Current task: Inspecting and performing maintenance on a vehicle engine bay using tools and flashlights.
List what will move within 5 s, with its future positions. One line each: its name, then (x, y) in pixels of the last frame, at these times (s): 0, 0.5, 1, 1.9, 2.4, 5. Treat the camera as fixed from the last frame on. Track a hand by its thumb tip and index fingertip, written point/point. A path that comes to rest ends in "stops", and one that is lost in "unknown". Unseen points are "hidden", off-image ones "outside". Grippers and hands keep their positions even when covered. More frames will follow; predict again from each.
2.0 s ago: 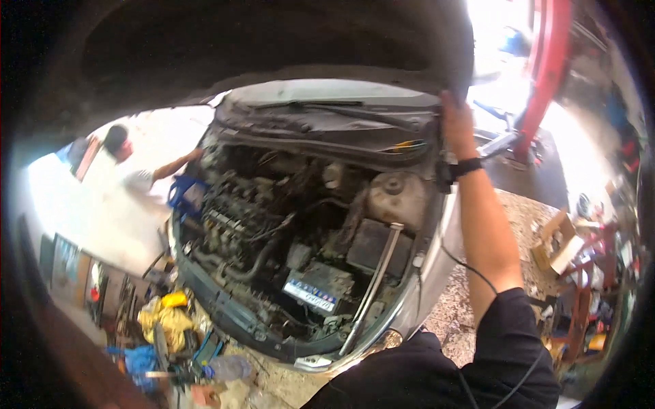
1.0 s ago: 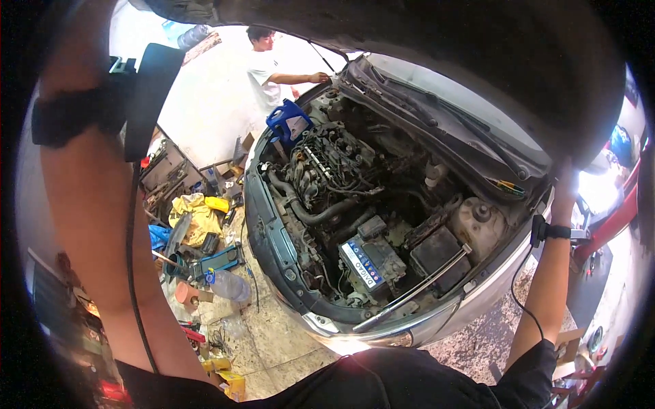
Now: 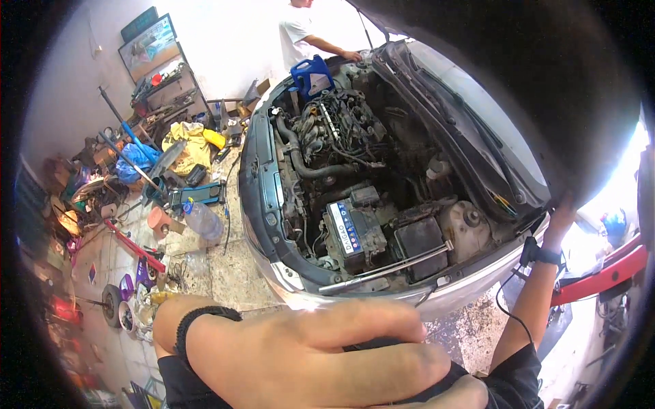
silver car hood: (532, 72) (566, 133) (566, 133) (566, 133) (566, 123) hidden
long chrome socket wrench: (389, 271) (389, 271) (391, 269) (443, 213) (457, 221) (421, 266)
left hand: (415, 391)/(468, 376) (317, 280)/(314, 266) (324, 294)/(320, 283) (464, 234)/(469, 204) (420, 48)/outside unknown
right hand: (565, 192)/(563, 193) (557, 219)/(568, 218) (518, 259)/(531, 252) (457, 219)/(461, 222) (443, 221)/(448, 215) (542, 202)/(550, 202)

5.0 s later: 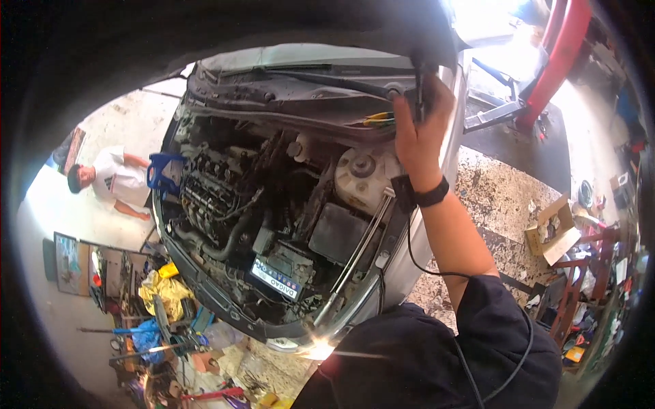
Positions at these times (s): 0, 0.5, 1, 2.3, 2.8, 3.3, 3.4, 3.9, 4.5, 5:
yellow-green needle-nose pliers: (377, 120) (367, 123) (364, 115) (278, 347) (280, 352) (280, 350) (283, 350) stops
right hand: (404, 100)/(418, 85) (378, 128)/(377, 112) (381, 123)/(375, 105) (327, 86)/(313, 89) (318, 84)/(312, 84) (314, 87)/(316, 88) (314, 87)/(316, 88) (322, 78)/(320, 80) (372, 120)/(377, 114) (360, 101)/(365, 109)

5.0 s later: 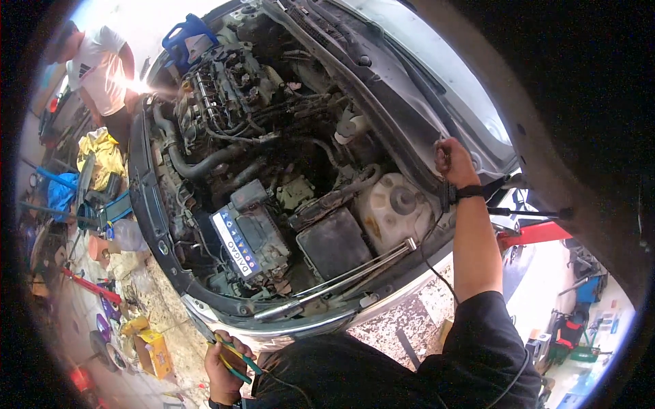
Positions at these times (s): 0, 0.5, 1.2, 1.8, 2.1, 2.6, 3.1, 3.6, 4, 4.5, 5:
yellow-green needle-nose pliers: (222, 348) (218, 337) (235, 353) (186, 387) (164, 401) (153, 382) (125, 350) (120, 360) (129, 383) (132, 370) hidden
handful of small bolts: (443, 153) (425, 181) (386, 234) (191, 353) (147, 356) hidden hidden hidden (93, 327) hidden hidden
left hand: (215, 340)/(225, 338) (214, 331)/(223, 330) (228, 346)/(232, 334) (196, 398)/(190, 382) (173, 408)/(165, 394) (159, 389)/(156, 380) (129, 355)/(130, 351) (120, 358)/(122, 357) (128, 379)/(130, 379) (129, 368)/(130, 368) (114, 338)/(118, 337)
right hand: (439, 143)/(435, 151) (412, 118)/(409, 123) (389, 217)/(378, 221) (187, 333)/(172, 338) (140, 339)/(134, 346) (130, 338)/(132, 342) (86, 276)/(89, 284) (84, 294)/(86, 297) (91, 334)/(97, 326) (94, 253)/(95, 254) (116, 282)/(123, 279)

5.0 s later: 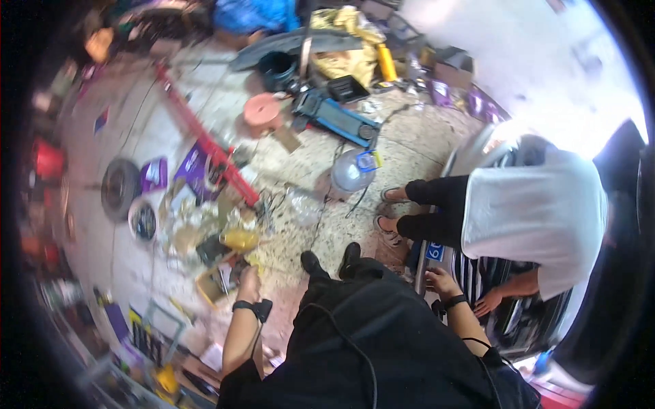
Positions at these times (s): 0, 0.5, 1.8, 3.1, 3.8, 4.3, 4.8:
crumpled clear plastic wrap: hidden hidden (575, 164) (575, 164) (574, 174) (572, 179) (578, 176)
left hand: (259, 265)/(262, 265) (317, 186)/(315, 187) (464, 71)/(461, 72) (550, 129)/(551, 134) (565, 175)/(567, 180) (565, 178)/(564, 182) (570, 174)/(573, 179)
right hand: (429, 273)/(427, 271) (430, 294)/(426, 295) (433, 175)/(428, 176) (531, 128)/(529, 132) (537, 122)/(535, 125) (541, 122)/(539, 125) (541, 126)/(539, 129)

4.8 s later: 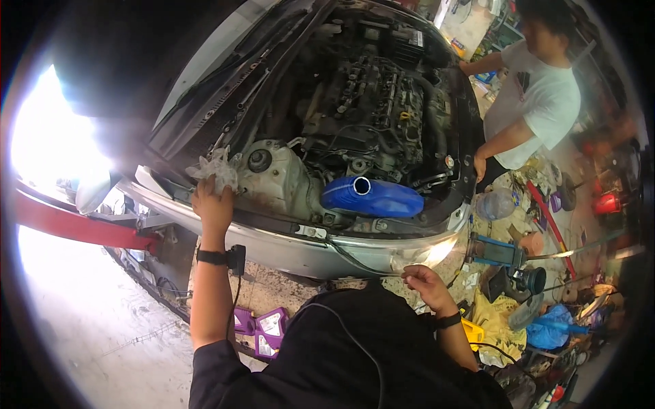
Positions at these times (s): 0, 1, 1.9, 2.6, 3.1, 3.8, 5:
crumpled clear plastic wrap: (214, 169) (174, 282) hidden hidden hidden hidden hidden
small steel wrench: (219, 140) (219, 140) (219, 140) (231, 127) (226, 122) (340, 248) (370, 268)
left hand: (227, 189)/(213, 176) (226, 203)/(223, 198) (338, 264)/(347, 245) (222, 138)/(220, 139) (219, 138)/(221, 140) (335, 273)/(338, 268) (219, 125)/(216, 127)
right hand: (409, 278)/(405, 273) (387, 284)/(383, 277) (368, 242)/(349, 246) (402, 279)/(394, 282) (409, 272)/(401, 272) (344, 242)/(330, 246) (372, 273)/(369, 273)

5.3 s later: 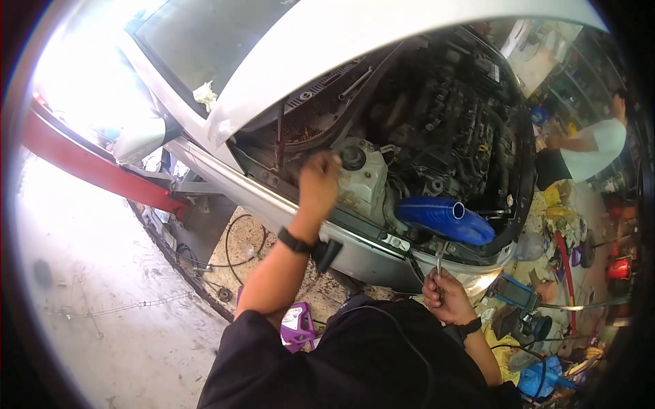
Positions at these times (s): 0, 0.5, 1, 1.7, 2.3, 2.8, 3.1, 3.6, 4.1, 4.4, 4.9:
small steel wrench: (439, 273) (462, 267) (473, 308) (477, 301) (450, 291) (480, 302) (485, 305) (466, 296) (480, 328) (481, 334) (489, 316)
long steel combination wrench: (355, 84) (355, 84) hidden hidden (446, 295) (471, 323) (476, 327) (462, 302) (475, 333) (479, 330) (485, 323)
left hand: (338, 160)/(337, 162) (387, 187)/(389, 180) (329, 112)/(331, 107) (333, 103)/(334, 102) (444, 284)/(457, 275) (340, 88)/(332, 90) (310, 98)/(305, 99) (460, 284)/(469, 274) (425, 83)/(424, 79) (424, 81)/(422, 76) (420, 125)/(417, 119)
right hand: (442, 275)/(436, 277) (466, 264)/(458, 272) (480, 301)/(470, 306) (482, 300)/(473, 304) (459, 262)/(446, 262) (483, 294)/(477, 300) (492, 297)/(484, 306) (474, 278)/(468, 275) (494, 314)/(487, 312) (497, 321)/(492, 318) (498, 301)/(493, 299)

